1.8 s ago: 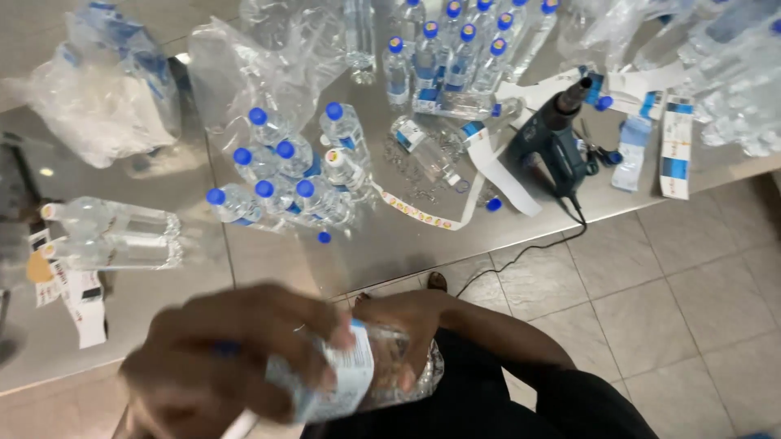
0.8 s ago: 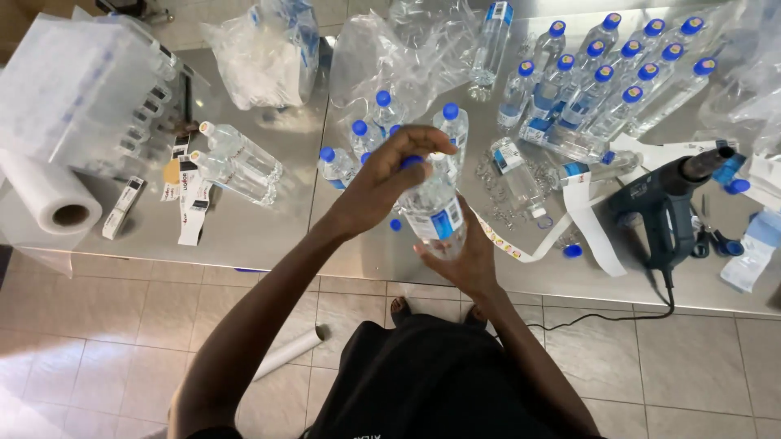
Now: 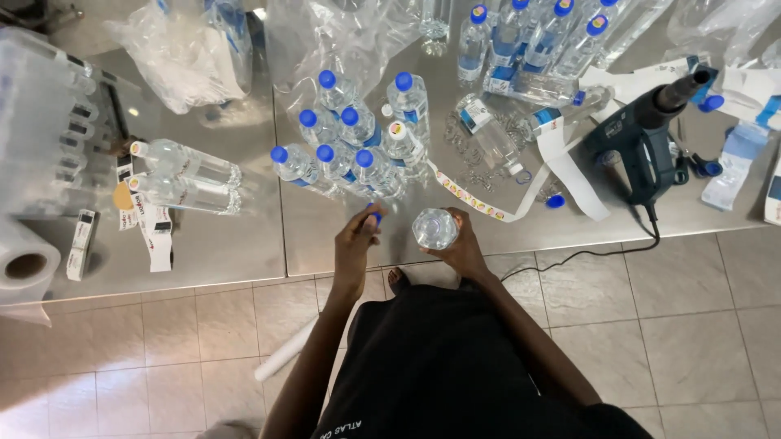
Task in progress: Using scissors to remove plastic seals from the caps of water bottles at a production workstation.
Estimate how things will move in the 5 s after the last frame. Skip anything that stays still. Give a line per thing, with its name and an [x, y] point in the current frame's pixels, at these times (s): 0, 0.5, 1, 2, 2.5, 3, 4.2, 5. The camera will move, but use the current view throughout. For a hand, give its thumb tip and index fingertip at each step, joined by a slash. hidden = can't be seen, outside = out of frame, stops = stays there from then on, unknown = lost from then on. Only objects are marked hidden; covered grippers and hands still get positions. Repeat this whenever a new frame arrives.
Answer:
clear water bottle with blue and white label: [434, 229] [425, 217] stops
scissors with black and teal handles: [686, 156] [686, 156] [686, 156] [550, 229] [446, 285] [413, 282] [441, 278] [449, 284]
left hand: [373, 215]/[375, 204] [367, 220]/[367, 211] [363, 248]/[355, 234] [435, 261]/[441, 256] [456, 299]/[468, 263] [428, 287]/[440, 275] [459, 280]/[469, 248] [429, 283]/[439, 251]
right hand: [419, 248]/[450, 208] [414, 247]/[444, 197] [713, 283]/[713, 275] unknown

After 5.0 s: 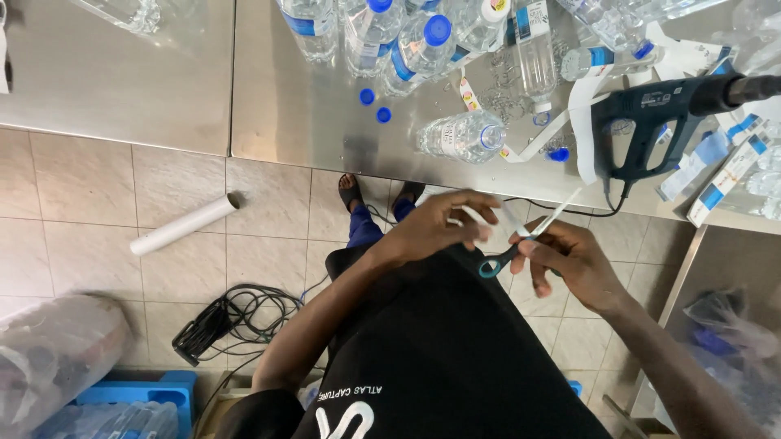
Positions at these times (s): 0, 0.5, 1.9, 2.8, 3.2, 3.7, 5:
clear water bottle with blue and white label: [461, 137] [470, 137] [471, 144] [471, 146] [476, 146] [476, 147] [463, 149]
scissors with black and teal handles: [519, 241] [556, 212] [555, 156] [542, 151] [521, 140] [515, 161] [516, 190]
left hand: [485, 231]/[496, 194] [474, 140]/[492, 119] [475, 147]/[495, 134] [474, 145]/[497, 133] [479, 144]/[504, 132] [479, 127]/[513, 129] [508, 195]/[508, 160]
right hand: [524, 245]/[513, 240] [553, 221]/[537, 220] [579, 165]/[555, 139] [576, 155]/[545, 131] [545, 147]/[524, 133] [521, 171]/[518, 180] [512, 199]/[500, 205]

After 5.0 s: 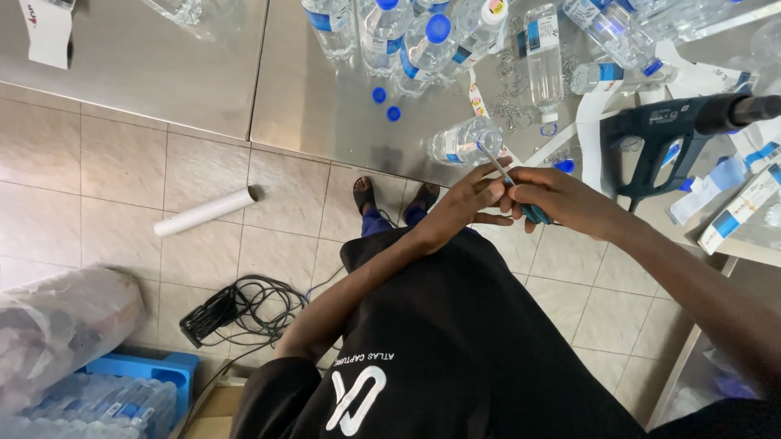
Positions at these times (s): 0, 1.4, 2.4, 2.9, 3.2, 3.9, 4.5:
clear water bottle with blue and white label: [465, 144] [471, 143] [476, 149] [479, 152] stops
scissors with black and teal handles: [512, 185] [514, 178] [499, 181] [497, 190] [499, 194] [494, 198] [494, 181]
left hand: [503, 189]/[509, 159] [490, 169]/[485, 118] [486, 178]/[489, 123] [485, 178]/[489, 126] [485, 176]/[493, 121] stops
right hand: [508, 194]/[497, 200] [550, 188]/[505, 185] [505, 202]/[479, 203] [505, 210]/[484, 214] [499, 216]/[486, 219] [496, 216]/[481, 213] [490, 198]/[477, 200]

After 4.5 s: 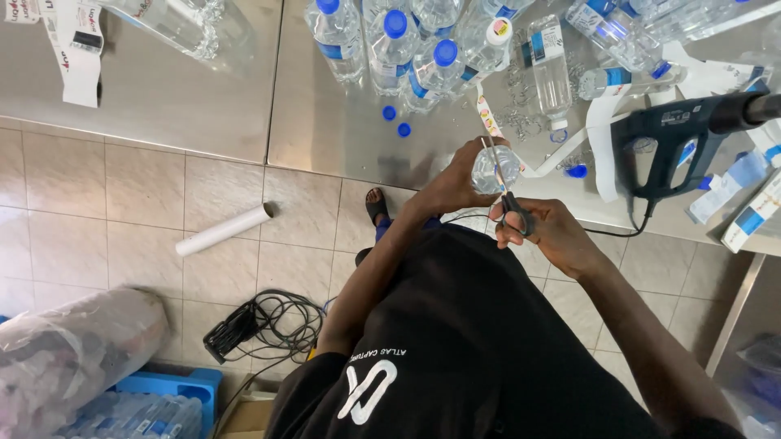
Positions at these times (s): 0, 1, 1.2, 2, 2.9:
clear water bottle with blue and white label: [493, 171] [489, 165] [478, 168] [439, 168] [439, 168]
scissors with black and teal handles: [506, 196] [569, 181] [541, 170] [530, 197] [567, 196]
left hand: [501, 194]/[507, 139] [522, 202]/[522, 137] [523, 187]/[531, 156] [624, 227]/[608, 194] [565, 219]/[553, 201]
right hand: [504, 213]/[491, 215] [557, 191]/[581, 178] [545, 190]/[562, 176] [573, 206]/[584, 186] [604, 204]/[619, 194]

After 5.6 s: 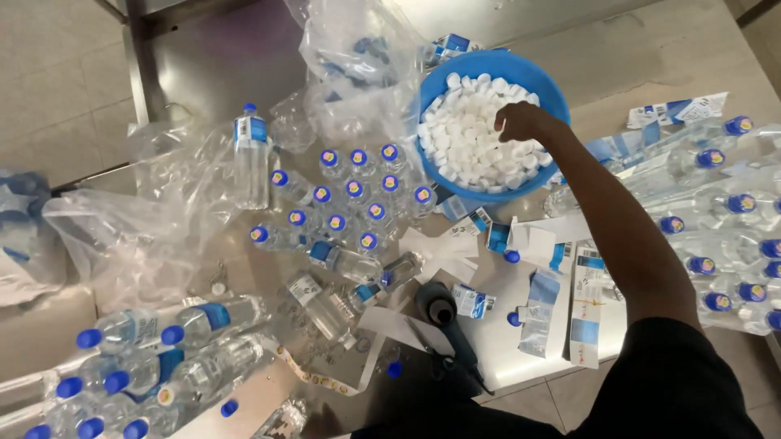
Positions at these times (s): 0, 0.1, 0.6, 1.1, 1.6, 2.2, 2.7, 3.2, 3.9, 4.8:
clear water bottle with blue and white label: [283, 422] [283, 422] [306, 398] [318, 409] [320, 413] outside outside outside outside outside
scissors with black and teal handles: hidden hidden [457, 335] [457, 335] [457, 335] [457, 335] [457, 335] [457, 335] [457, 335] [419, 409]
white bottle cap: hidden hidden [441, 270] outside outside outside outside outside outside outside
left hand: [413, 435]/[375, 401] [415, 404]/[378, 370] [326, 422]/[285, 398] outside/[267, 421] outside/[267, 428] outside outside outside outside outside
right hand: [501, 139]/[498, 131] [493, 153]/[487, 140] [429, 272]/[428, 253] outside outside outside outside outside outside outside

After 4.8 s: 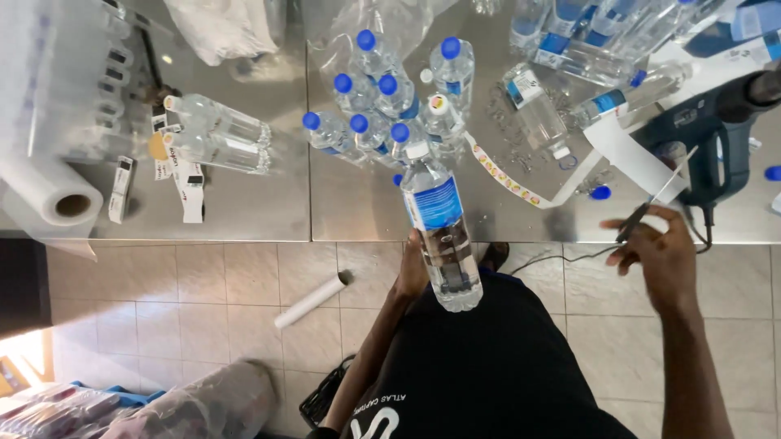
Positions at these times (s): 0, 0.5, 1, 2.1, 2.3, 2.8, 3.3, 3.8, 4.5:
clear water bottle with blue and white label: [441, 232] [395, 222] [373, 232] [385, 230] [387, 231] [397, 242] [389, 239] [422, 251] [397, 242]
scissors with black and teal handles: [643, 210] [427, 297] [418, 296] [432, 283] [430, 282] [430, 272] [439, 287] [469, 255] [434, 293]
white bottle cap: [417, 149] [377, 129] [362, 144] [375, 141] [380, 143] [394, 152] [394, 156] [460, 188] [402, 157]
left hand: [415, 228]/[450, 214] [361, 222]/[413, 204] [343, 230]/[361, 186] [361, 223]/[378, 197] [364, 225]/[381, 202] [375, 223]/[391, 210] [369, 228]/[393, 203] [414, 252]/[415, 222] [374, 227]/[400, 199]
right hand: [631, 227]/[642, 214] [452, 334]/[412, 316] [442, 341]/[397, 305] [432, 326]/[449, 317] [427, 324]/[444, 313] [424, 312]/[441, 272] [443, 315]/[429, 288] [459, 284]/[457, 247] [434, 325]/[426, 294]

